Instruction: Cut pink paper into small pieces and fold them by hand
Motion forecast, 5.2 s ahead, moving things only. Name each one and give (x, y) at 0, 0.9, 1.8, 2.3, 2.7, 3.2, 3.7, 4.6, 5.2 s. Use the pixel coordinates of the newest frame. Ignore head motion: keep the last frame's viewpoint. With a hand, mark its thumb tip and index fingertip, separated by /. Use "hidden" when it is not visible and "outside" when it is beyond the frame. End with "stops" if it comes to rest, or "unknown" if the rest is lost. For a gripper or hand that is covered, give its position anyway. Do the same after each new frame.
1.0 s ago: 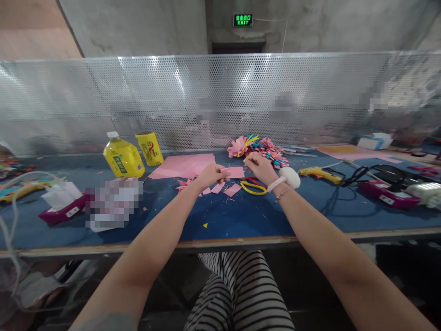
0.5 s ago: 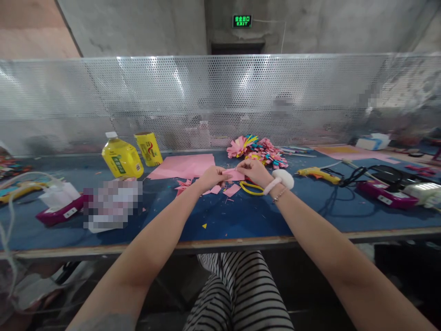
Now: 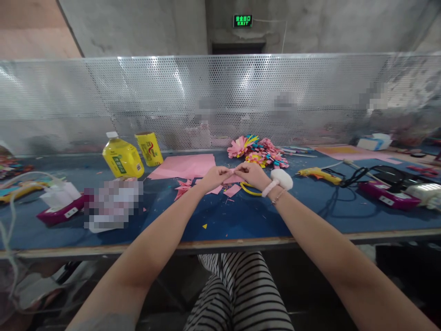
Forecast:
small pink paper strip: (233, 175) (233, 173) (231, 169) (231, 168) (231, 167) (233, 167) (231, 168) (233, 167) (237, 166)
left hand: (232, 174)/(233, 177) (226, 176)/(232, 168) (226, 169)/(224, 165) (227, 167)/(222, 164) (226, 166)/(221, 164) (229, 169)/(223, 165) (231, 172)/(226, 168) (228, 173)/(223, 168) (223, 169)/(220, 166)
right hand: (234, 172)/(234, 174) (241, 169)/(235, 168) (238, 170)/(237, 160) (239, 168)/(238, 161) (236, 167)/(237, 163) (236, 167)/(238, 165) (235, 169)/(237, 167) (235, 171)/(236, 168) (240, 168)/(241, 165)

